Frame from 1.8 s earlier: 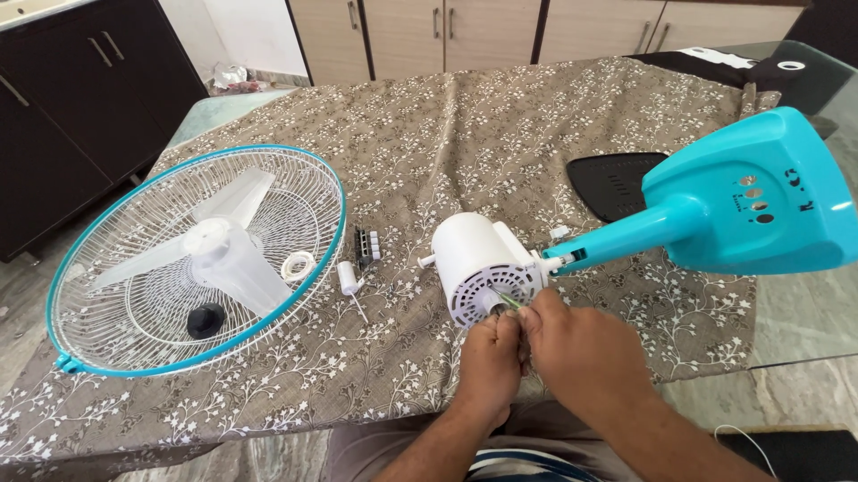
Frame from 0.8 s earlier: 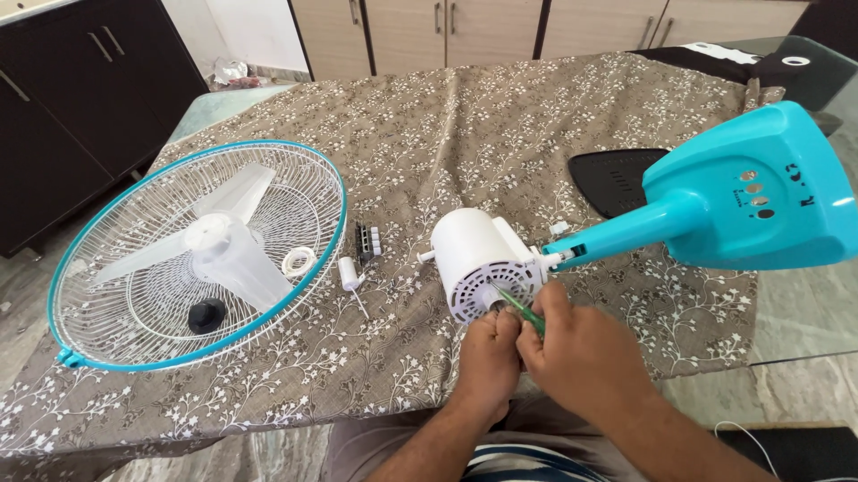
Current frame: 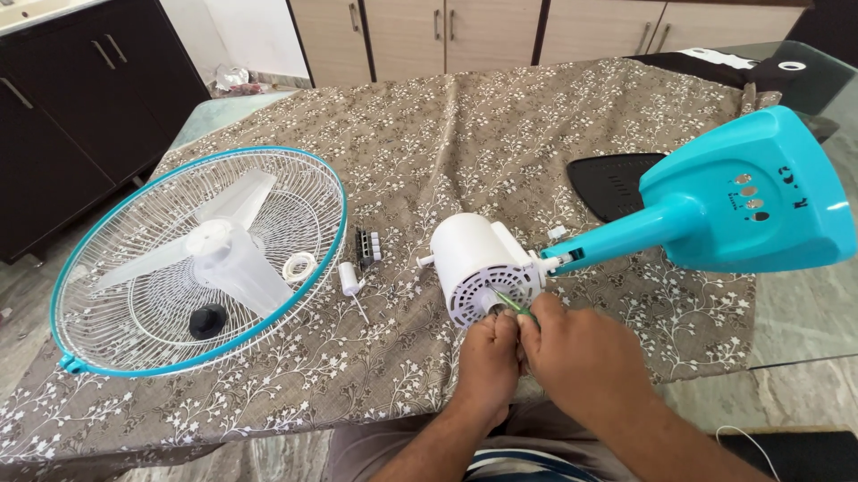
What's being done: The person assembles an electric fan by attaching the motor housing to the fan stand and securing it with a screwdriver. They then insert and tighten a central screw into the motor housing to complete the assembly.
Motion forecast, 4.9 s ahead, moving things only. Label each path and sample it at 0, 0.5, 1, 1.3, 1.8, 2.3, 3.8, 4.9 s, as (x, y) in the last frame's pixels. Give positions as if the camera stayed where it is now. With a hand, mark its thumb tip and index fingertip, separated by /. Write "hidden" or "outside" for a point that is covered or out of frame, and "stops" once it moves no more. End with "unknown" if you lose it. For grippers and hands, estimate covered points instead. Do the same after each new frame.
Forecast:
green screwdriver: (521, 309) (523, 313) (522, 320) (516, 323) (525, 347) (520, 345) (527, 349) (528, 353)
left hand: (510, 312)/(527, 340) (509, 314)/(526, 340) (509, 317)/(531, 341) (509, 322)/(528, 343) (511, 333)/(526, 358) (513, 345)/(524, 366) stops
right hand: (523, 322)/(548, 319) (523, 329)/(547, 321) (521, 332)/(536, 306) (521, 337)/(541, 336) (538, 339)/(527, 352) (528, 353)/(533, 366) (538, 337)/(531, 367) (533, 338)/(528, 360)

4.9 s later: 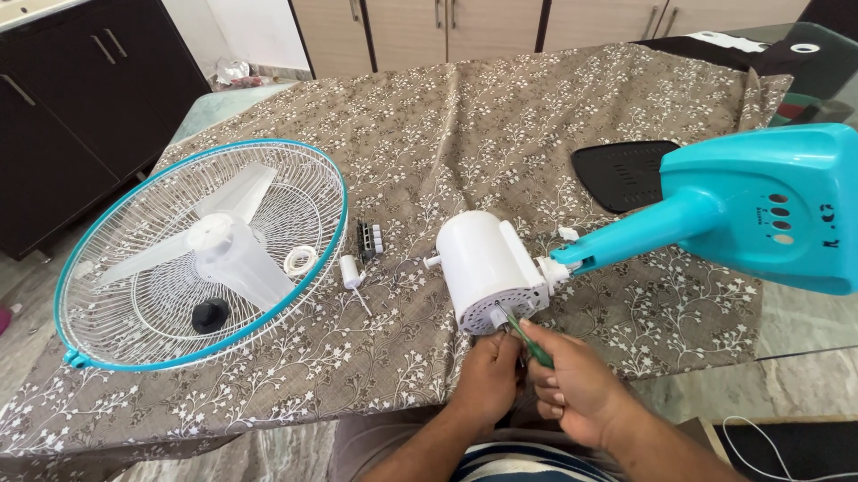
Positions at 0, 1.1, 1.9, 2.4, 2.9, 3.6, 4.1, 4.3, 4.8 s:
teal fan stand with white motor housing: (641, 230) (641, 232) (642, 230) (644, 228) (643, 229) (642, 219) (645, 205) (634, 207) (542, 176)
green screwdriver: (530, 343) (535, 335) (677, 304) hidden hidden hidden (681, 293) stops
left hand: (516, 337)/(527, 363) (517, 334)/(528, 362) (518, 336)/(526, 366) (520, 336)/(526, 365) (505, 353)/(498, 350) (511, 306)/(517, 307) (514, 264)/(522, 253) (514, 266)/(522, 251) (543, 291)/(527, 275)
right hand: (535, 329)/(530, 350) (534, 325)/(536, 354) (653, 306)/(664, 286) (634, 289)/(642, 284) (649, 284)/(658, 285) (648, 280)/(659, 279) (642, 249)/(634, 250) (627, 231)/(607, 223) (563, 186)/(551, 191)

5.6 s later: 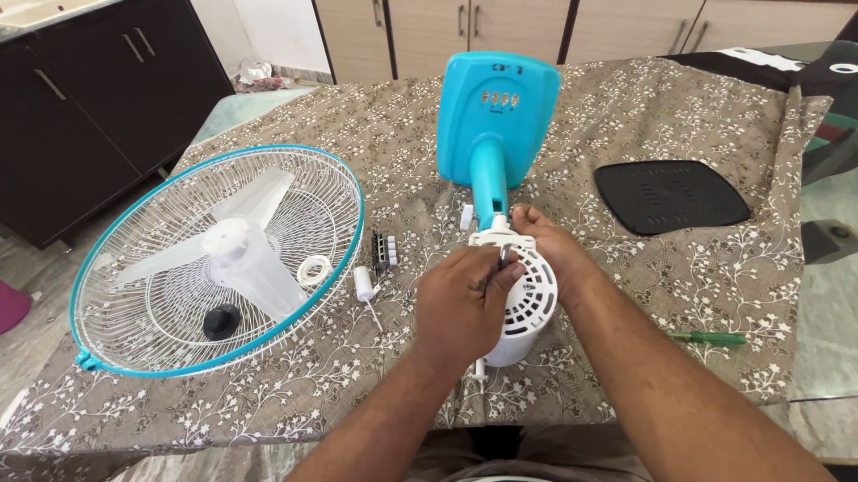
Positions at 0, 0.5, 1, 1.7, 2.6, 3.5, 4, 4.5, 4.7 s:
teal fan stand with white motor housing: (491, 198) (490, 193) (495, 188) (492, 188) (492, 182) (485, 182) stops
small metal screw: hidden hidden (558, 274) (542, 285) (535, 285) (527, 287) hidden hidden hidden
left hand: (517, 267)/(509, 259) (540, 255)/(529, 240) (538, 256)/(535, 241) (532, 254)/(527, 260) (546, 239)/(537, 237) (538, 237)/(530, 237) stops
right hand: (516, 205)/(507, 209) (545, 230)/(544, 232) (563, 279)/(561, 276) (546, 288)/(553, 276) (542, 288)/(541, 283) (542, 299)/(535, 286) (536, 290)/(530, 280) stops

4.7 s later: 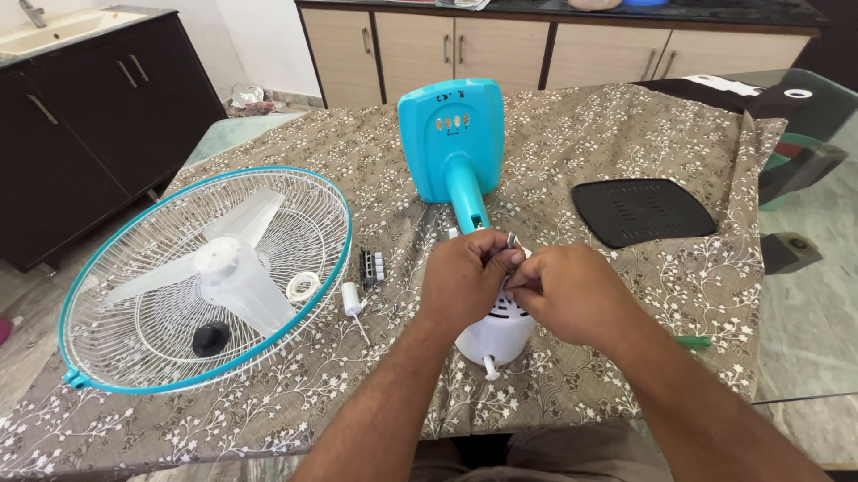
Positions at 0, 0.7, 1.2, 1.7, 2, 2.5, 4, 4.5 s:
green screwdriver: (686, 341) (686, 341) (668, 340) (636, 283) (568, 307) (562, 303) (493, 313) (486, 326)
right hand: (518, 300)/(514, 293) (624, 291)/(635, 289) (667, 336)/(667, 329) (635, 266)/(624, 237) (575, 259)/(560, 219) (563, 250)/(551, 235) (504, 238)/(506, 207) (513, 245)/(501, 223)

